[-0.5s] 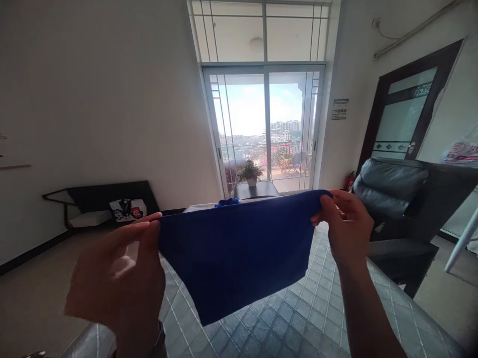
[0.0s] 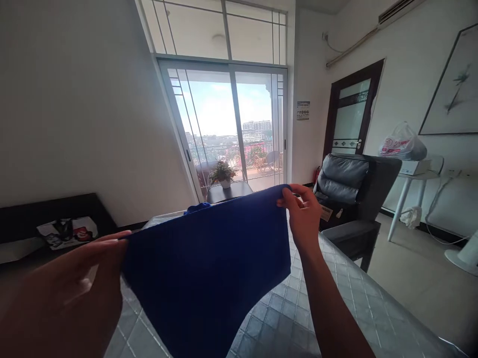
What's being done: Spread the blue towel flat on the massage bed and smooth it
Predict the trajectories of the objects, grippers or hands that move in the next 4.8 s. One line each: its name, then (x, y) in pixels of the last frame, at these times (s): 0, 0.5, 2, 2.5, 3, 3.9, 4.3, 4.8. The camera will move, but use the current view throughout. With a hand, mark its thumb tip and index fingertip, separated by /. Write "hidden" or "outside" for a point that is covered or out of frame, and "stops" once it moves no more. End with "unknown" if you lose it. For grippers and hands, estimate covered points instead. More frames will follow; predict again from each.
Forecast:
blue square towel: (217, 271) (245, 258) (195, 316) (183, 356) outside (216, 299) (218, 304) (215, 321)
right hand: (285, 188)/(288, 188) (302, 184)/(305, 183) (265, 346)/(257, 348) (280, 356)/(274, 353) (318, 343)/(310, 321) (285, 324)/(277, 325) (290, 330)/(282, 336) (299, 350)/(286, 356)

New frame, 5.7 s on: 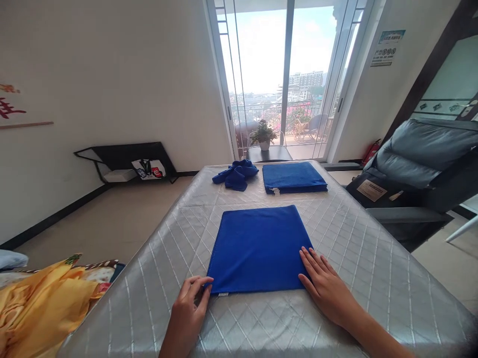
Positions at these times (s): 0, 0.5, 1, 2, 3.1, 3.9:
left hand: (211, 284)/(213, 280) (275, 276)/(276, 263) (259, 271)/(255, 247) unknown
right hand: (298, 276)/(297, 252) (301, 271)/(301, 250) (301, 270)/(302, 250) (290, 236)/(294, 223) (291, 236)/(295, 223) (286, 216)/(291, 206)

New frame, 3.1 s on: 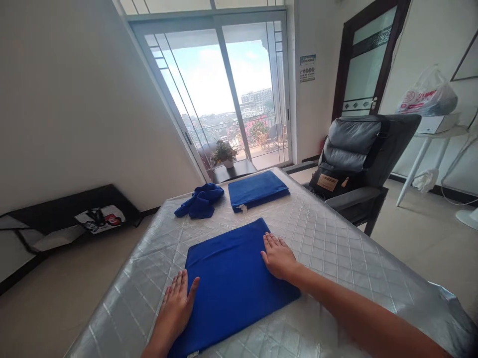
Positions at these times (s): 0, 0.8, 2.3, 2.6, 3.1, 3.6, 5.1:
left hand: (194, 290)/(191, 275) (196, 282)/(188, 268) (209, 250)/(199, 243) (209, 252)/(199, 244) (217, 244)/(205, 239) (251, 236)/(246, 227) (250, 251)/(242, 236)
right hand: (261, 252)/(264, 236) (254, 232)/(258, 219) (256, 233)/(255, 222) (256, 233)/(256, 222) (253, 233)/(256, 221) (255, 234)/(256, 222) (256, 242)/(258, 229)

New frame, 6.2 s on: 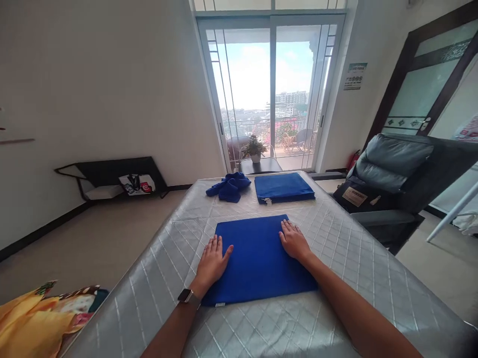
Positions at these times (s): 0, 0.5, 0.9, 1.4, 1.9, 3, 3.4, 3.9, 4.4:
left hand: (231, 249)/(219, 238) (232, 249)/(220, 236) (288, 263)/(284, 243) (252, 281)/(245, 257) (235, 293)/(226, 267) (229, 292)/(222, 266) (228, 300)/(219, 271) (226, 299)/(217, 273) (294, 258)/(288, 238)
right hand: (281, 233)/(282, 223) (285, 256)/(288, 241) (287, 258)/(287, 242) (288, 257)/(289, 242) (291, 281)/(291, 260) (293, 286)/(293, 265) (295, 287)/(292, 266) (280, 248)/(283, 234) (284, 252)/(281, 238)

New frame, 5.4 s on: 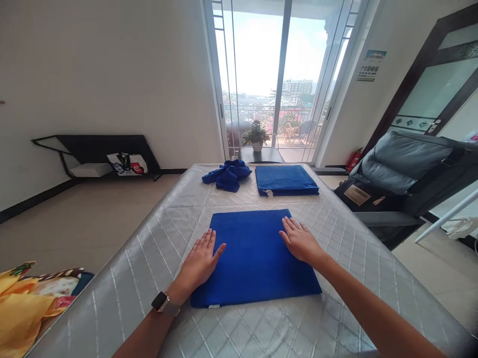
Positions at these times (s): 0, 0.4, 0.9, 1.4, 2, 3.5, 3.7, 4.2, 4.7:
left hand: (223, 249)/(216, 232) (220, 246)/(211, 232) (251, 234)/(249, 222) (271, 226)/(266, 215) (230, 226)/(223, 214) (279, 228)/(275, 217) (243, 226)/(237, 216) (226, 227)/(216, 216) (226, 227)/(216, 216)
right hand: (280, 232)/(281, 220) (277, 222)/(281, 211) (278, 221)/(281, 211) (279, 222)/(282, 211) (278, 221)/(282, 211) (282, 231)/(282, 219) (280, 230)/(282, 218) (279, 222)/(281, 212) (278, 219)/(281, 210)

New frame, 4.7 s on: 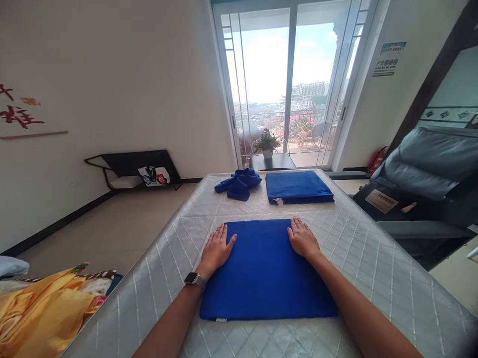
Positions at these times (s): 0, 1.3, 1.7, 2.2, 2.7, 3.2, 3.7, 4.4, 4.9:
left hand: (236, 237)/(227, 226) (243, 232)/(232, 223) (243, 232)/(232, 223) (300, 241)/(293, 227) (257, 245)/(246, 232) (242, 248)/(229, 235) (288, 260)/(285, 244) (238, 284)/(228, 259) (243, 284)/(230, 259)
right hand: (289, 229)/(292, 219) (290, 229)/(293, 218) (290, 244)/(295, 230) (294, 248)/(294, 231) (291, 244)/(295, 230) (294, 251)/(295, 234) (296, 260)/(299, 243) (296, 259)/(298, 242) (300, 299)/(304, 273)

